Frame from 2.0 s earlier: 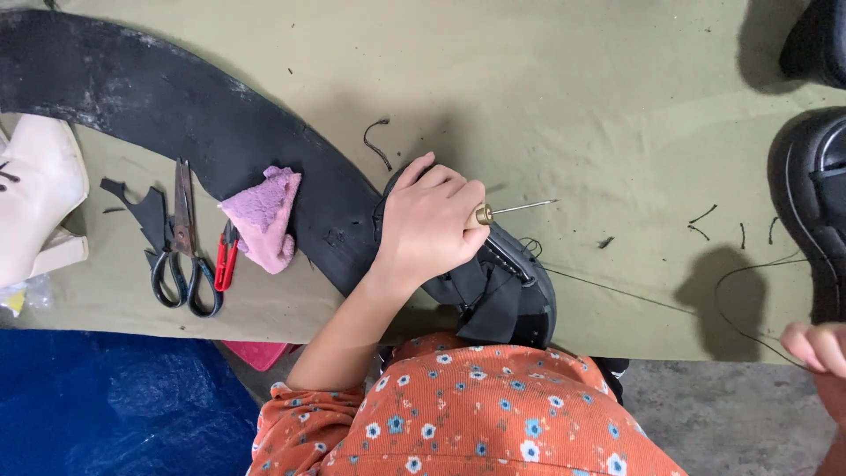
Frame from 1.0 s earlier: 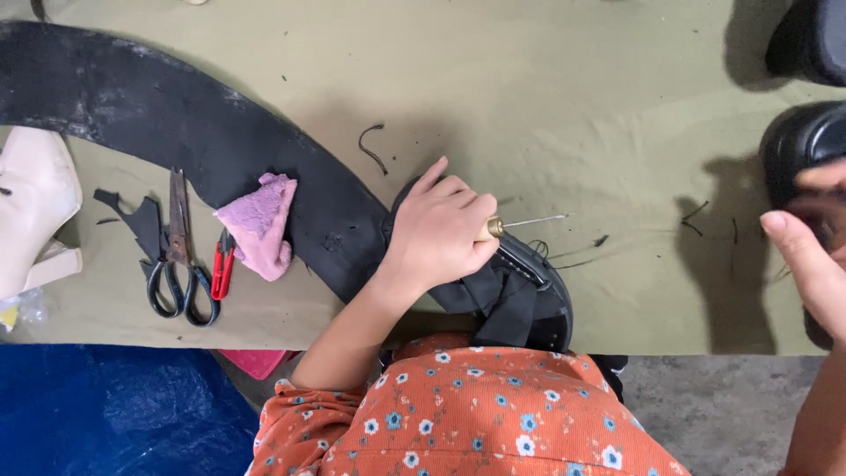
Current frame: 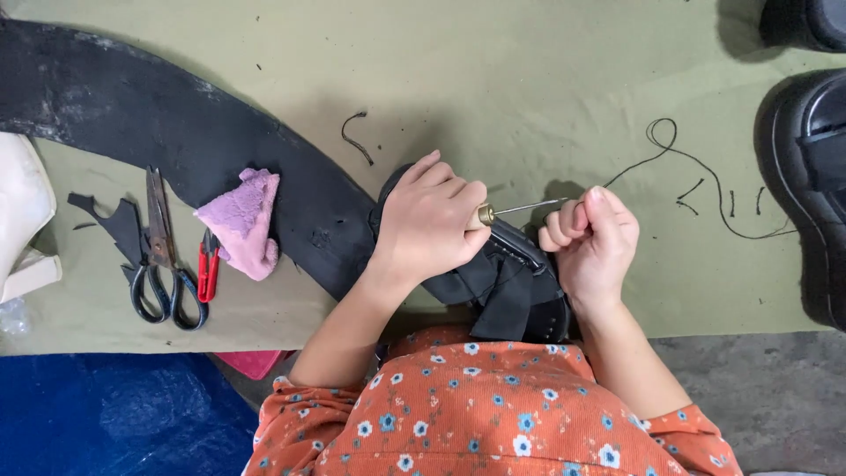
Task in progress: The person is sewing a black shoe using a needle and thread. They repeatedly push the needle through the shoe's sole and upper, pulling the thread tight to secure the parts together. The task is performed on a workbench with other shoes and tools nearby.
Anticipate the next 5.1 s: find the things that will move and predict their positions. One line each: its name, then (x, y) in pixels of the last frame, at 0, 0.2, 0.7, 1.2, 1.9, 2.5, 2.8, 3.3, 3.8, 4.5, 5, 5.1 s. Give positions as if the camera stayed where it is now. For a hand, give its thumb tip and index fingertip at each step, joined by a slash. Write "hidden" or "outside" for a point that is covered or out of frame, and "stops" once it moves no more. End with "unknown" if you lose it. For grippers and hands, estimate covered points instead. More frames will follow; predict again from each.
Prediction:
black strappy sandal: (492, 268) (492, 268) (490, 268) (471, 263) (489, 273) (490, 263) (490, 265) (494, 267) (486, 263) (496, 284) (482, 270) (483, 268)
wooden-handled stitching awl: (485, 214) (486, 214) (486, 214) (485, 311) (464, 147) (496, 188) (496, 188) (462, 169) (468, 217) (531, 235) (570, 205) (576, 207)
long black thread: (654, 156) (656, 158) (657, 159) (655, 164) (668, 170) (663, 160) (662, 160) stops
left hand: (474, 214)/(468, 211) (473, 213)/(467, 213) (473, 215)/(465, 214) (476, 322)/(487, 296) (459, 137)/(493, 90) (473, 180)/(493, 147) (472, 179)/(491, 149) (468, 169)/(485, 145) (471, 223)/(489, 201) (521, 231)/(518, 227) (538, 203)/(530, 210) (545, 211)/(538, 213)
right hand: (596, 189)/(582, 225) (602, 187)/(584, 224) (620, 189)/(597, 225) (609, 192)/(582, 219) (619, 208)/(596, 243) (638, 203)/(607, 234) (640, 201)/(607, 230) (568, 236)/(573, 271) (550, 242)/(546, 240) (562, 240)/(579, 219) (561, 244)/(560, 235) (565, 243)/(562, 236)

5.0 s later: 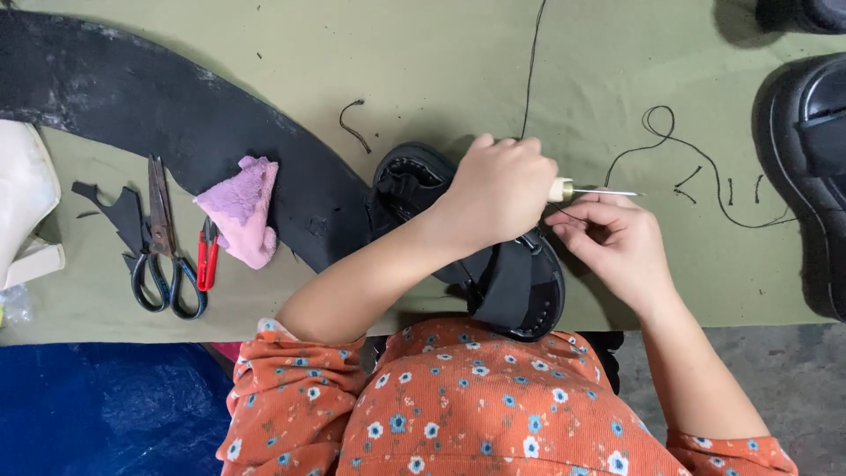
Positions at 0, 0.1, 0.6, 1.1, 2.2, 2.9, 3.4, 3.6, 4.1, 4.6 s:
black strappy sandal: (478, 257) (480, 256) (479, 252) (477, 249) (475, 239) (496, 261) (474, 224) (466, 227) (447, 229) (446, 230)
wooden-handled stitching awl: (566, 190) (573, 194) (557, 186) (547, 181) (544, 161) (532, 185) (455, 250) (409, 251) (353, 206) (369, 205)
long black thread: (650, 145) (652, 145) (649, 143) (650, 141) (647, 140) (644, 189) (657, 153) (654, 156) (639, 177) (638, 180)
left hand: (534, 189)/(526, 196) (541, 198)/(535, 200) (525, 192)/(514, 196) (518, 191)/(510, 193) (527, 193)/(529, 191) (528, 193)/(502, 205) (500, 251)/(504, 256) (462, 259)/(468, 256) (384, 246)/(397, 249) (385, 257)/(393, 259)
right hand: (557, 229)/(556, 221) (561, 228)/(558, 222) (558, 225)/(557, 217) (540, 228)/(543, 224) (549, 222)/(550, 223) (779, 231)/(736, 262) (658, 262)/(704, 257) (511, 279)/(519, 269) (503, 292)/(501, 273) (505, 272)/(510, 206)

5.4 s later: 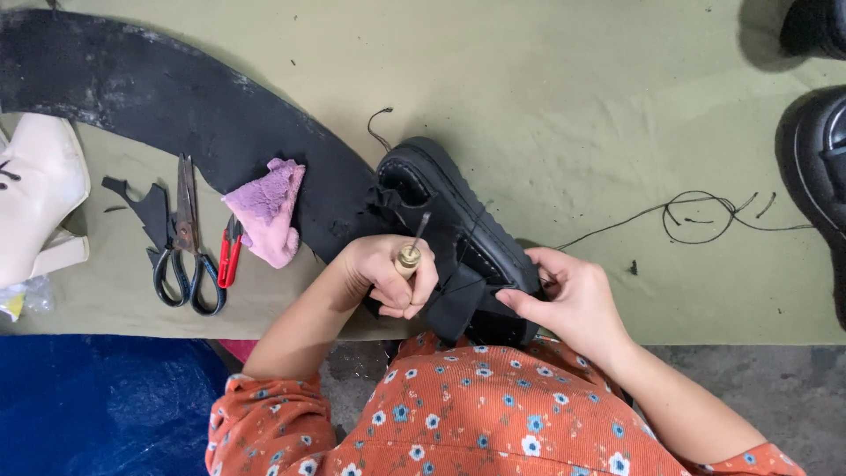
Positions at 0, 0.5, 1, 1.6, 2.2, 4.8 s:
black strappy sandal: (463, 241) (498, 193) (497, 190) (465, 188) (455, 187) (489, 181)
wooden-handled stitching awl: (408, 258) (229, 195) (469, 179) (404, 234) (404, 240) (414, 225)
long black thread: (648, 212) (675, 203) (677, 227) stops
left hand: (406, 305)/(413, 309) (268, 190)/(268, 162) (474, 153)/(491, 109) (428, 212)/(432, 186) (423, 218)/(433, 198) (445, 252)/(437, 225)
right hand: (503, 297)/(509, 265) (546, 251)/(553, 233) (548, 225)/(562, 230) (469, 272)/(520, 234) (457, 275)/(509, 233) (737, 337)/(745, 312)

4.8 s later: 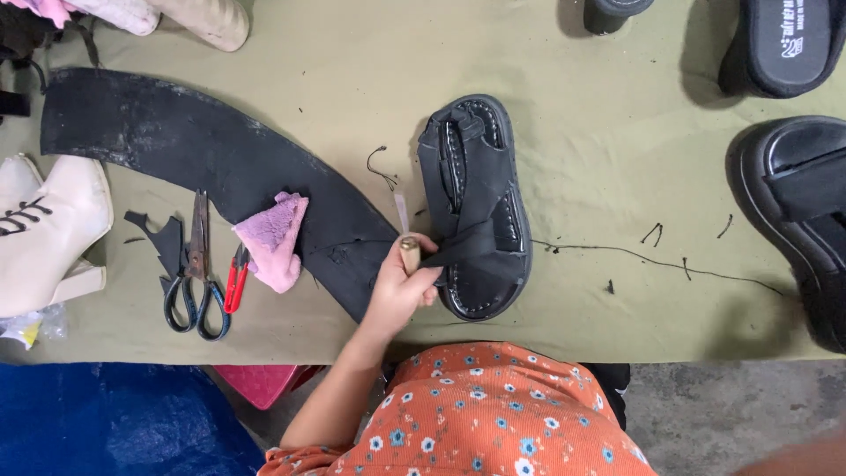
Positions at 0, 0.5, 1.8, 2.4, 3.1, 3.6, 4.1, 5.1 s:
wooden-handled stitching awl: (410, 247) (502, 254) (471, 226) (475, 221) (484, 223) (466, 209) (241, 171) (465, 258)
long black thread: (654, 262) (654, 262) (654, 262) (664, 258) (656, 273) (620, 256) (659, 260) (659, 260)
left hand: (438, 271)/(431, 247) (489, 260)/(501, 241) (470, 239)/(491, 237) (475, 239)/(495, 238) (483, 234)/(495, 238) (476, 227)/(483, 234) (273, 170)/(237, 151) (462, 272)/(465, 249)
right hand: (705, 340)/(709, 316) (489, 290)/(502, 267) (501, 285)/(507, 261) (547, 245)/(535, 235) (597, 240)/(580, 251) (707, 281)/(692, 282) (796, 334)/(810, 330) (496, 283)/(505, 257)

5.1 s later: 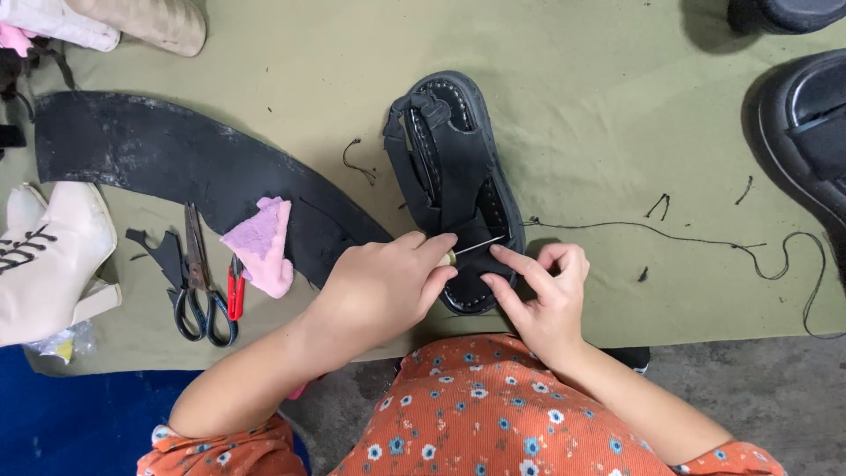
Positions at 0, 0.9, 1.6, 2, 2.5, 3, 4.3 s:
wooden-handled stitching awl: (448, 257) (456, 257) (468, 259) (465, 253) (472, 245) (472, 247) (488, 239)
left hand: (444, 273)/(449, 246) (444, 276)/(459, 245) (437, 283)/(444, 252) (463, 269)/(439, 268) (438, 261)/(446, 239) (466, 267)/(452, 260) (460, 260)/(462, 249)

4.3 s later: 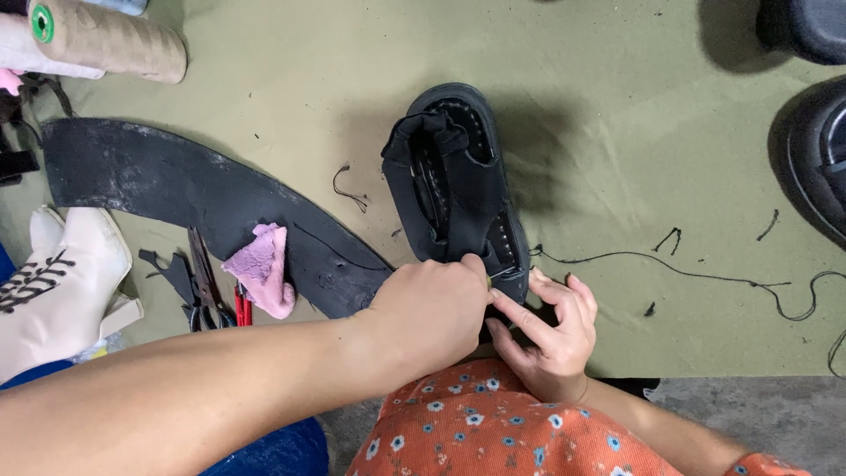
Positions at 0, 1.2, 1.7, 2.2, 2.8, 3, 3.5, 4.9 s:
black strappy sandal: (460, 206) (430, 267) (435, 254) (412, 279) (415, 271) (419, 270) (416, 275) (423, 269)
wooden-handled stitching awl: (486, 282) (432, 313) (456, 298) (427, 319) (440, 318) (444, 316) (441, 321) (454, 313)
long black thread: (685, 272) (685, 272) (685, 272) (691, 288) (547, 249) (576, 254) (583, 169) (550, 226)
left hand: (458, 306)/(460, 292) (428, 332)/(415, 310) (454, 302)/(446, 320) (425, 322)/(404, 351) (436, 325)/(419, 340) (435, 327)/(443, 329) (436, 329)/(424, 343) (451, 336)/(439, 311)
right hand: (493, 312)/(497, 296) (478, 303)/(489, 251) (495, 317)/(517, 298) (637, 185)/(634, 221) (492, 157)/(486, 183) (489, 198)/(470, 206) (616, 110)/(598, 47) (535, 262)/(517, 245)

